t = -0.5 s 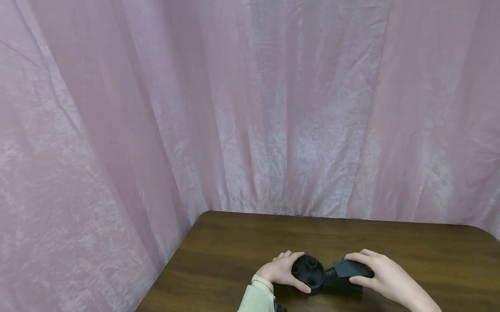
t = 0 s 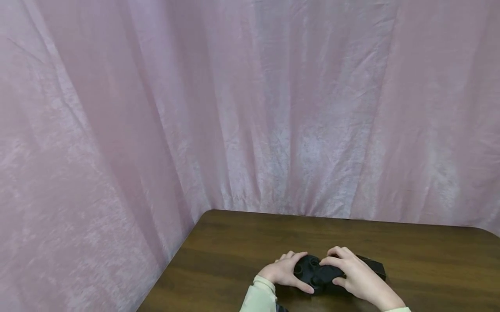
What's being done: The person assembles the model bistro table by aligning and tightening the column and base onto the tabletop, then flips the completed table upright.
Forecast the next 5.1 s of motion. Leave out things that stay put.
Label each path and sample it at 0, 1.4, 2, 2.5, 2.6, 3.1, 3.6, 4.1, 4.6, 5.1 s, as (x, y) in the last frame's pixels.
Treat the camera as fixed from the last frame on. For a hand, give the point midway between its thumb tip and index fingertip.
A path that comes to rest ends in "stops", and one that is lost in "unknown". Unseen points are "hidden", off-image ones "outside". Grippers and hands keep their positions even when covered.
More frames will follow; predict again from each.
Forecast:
black block leg with threaded end: (327, 275) (316, 272) (310, 272) (309, 272) (309, 270) (314, 268) (316, 268) (319, 272) (321, 275) (318, 276)
right hand: (322, 272) (309, 268) (306, 267) (303, 262) (304, 261) (307, 259) (307, 258) (319, 263) (322, 268) (319, 269)

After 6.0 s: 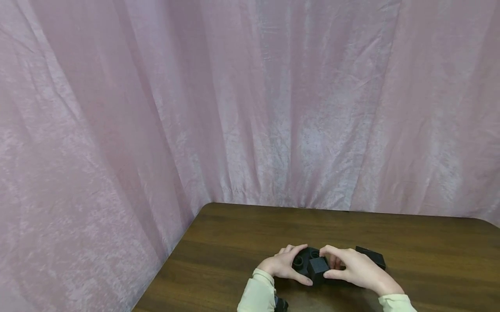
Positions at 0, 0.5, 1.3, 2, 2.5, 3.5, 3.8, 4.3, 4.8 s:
black block leg with threaded end: (318, 269) (318, 270) (316, 270) (315, 271) (315, 271) (314, 272) (313, 271) (308, 267) (307, 266)
black block leg with threaded end: hidden (343, 276) (342, 257) (328, 242) (326, 244) (323, 251) stops
right hand: (320, 265) (344, 278) (340, 258) (329, 241) (322, 244) stops

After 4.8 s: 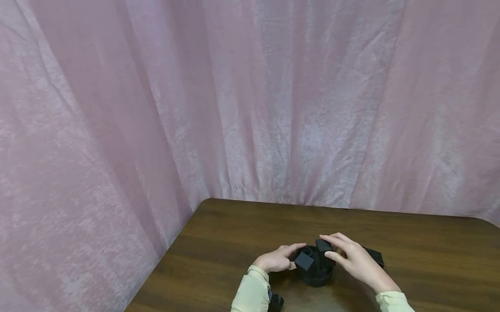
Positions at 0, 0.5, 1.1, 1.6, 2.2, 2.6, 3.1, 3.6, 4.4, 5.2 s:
left hand: (298, 256) (298, 255) (298, 256) (298, 255) (298, 256) (299, 255) (299, 255) (299, 255) (298, 255) (296, 244)
right hand: (318, 244) (325, 241) (327, 241) (334, 247) (328, 251) (312, 249) (313, 242) (327, 240) (332, 247) (333, 254)

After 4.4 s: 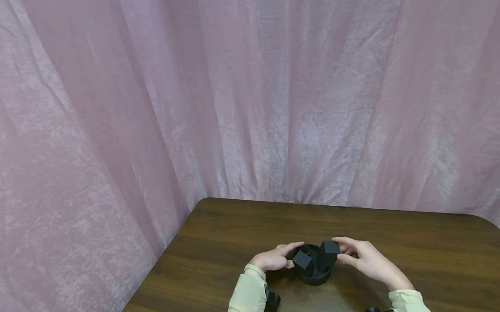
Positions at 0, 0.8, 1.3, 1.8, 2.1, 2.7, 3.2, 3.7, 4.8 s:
black block leg with threaded end: (303, 262) (299, 259) (297, 257) (296, 255) (294, 257) (293, 255) (298, 242) (300, 241) (308, 242)
black block leg with threaded end: (328, 254) (328, 255) (323, 259) (321, 263) (321, 263) (323, 264) (315, 263) (314, 263) (302, 264)
left hand: (296, 254) (294, 243) (296, 246) (294, 248) (290, 245) (291, 253) (289, 241) (296, 259) (296, 247)
right hand: (330, 246) (331, 252) (327, 259) (323, 263) (319, 258) (319, 262) (322, 270) (323, 270) (364, 254)

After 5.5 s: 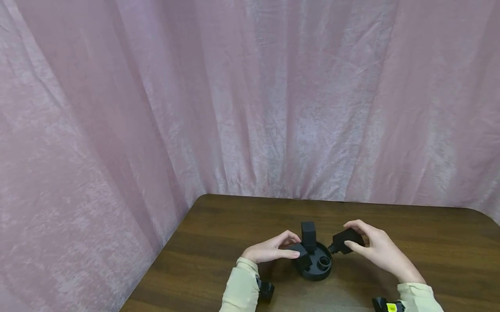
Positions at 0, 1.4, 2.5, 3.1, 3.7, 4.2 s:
black block leg with threaded end: (309, 237) (319, 235) (320, 231) (318, 231) stops
black block leg with threaded end: (345, 241) (331, 258) (322, 251) (327, 249) (332, 256) (325, 258)
right hand: (340, 235) (329, 254) (317, 246) (321, 239) (336, 242) (330, 259)

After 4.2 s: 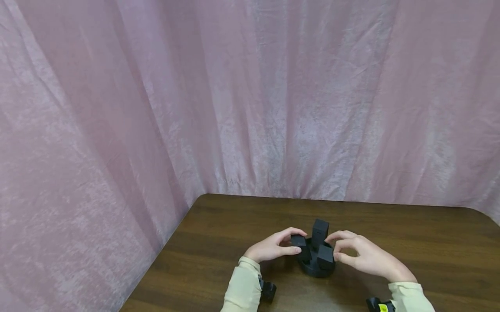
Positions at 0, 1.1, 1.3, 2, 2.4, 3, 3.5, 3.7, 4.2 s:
black block leg with threaded end: (325, 257) (324, 253) (325, 253) (327, 257) (332, 249) (334, 249) (333, 251) stops
right hand: (330, 258) (315, 247) (316, 247) (324, 247) (325, 243) (332, 246) (331, 248) stops

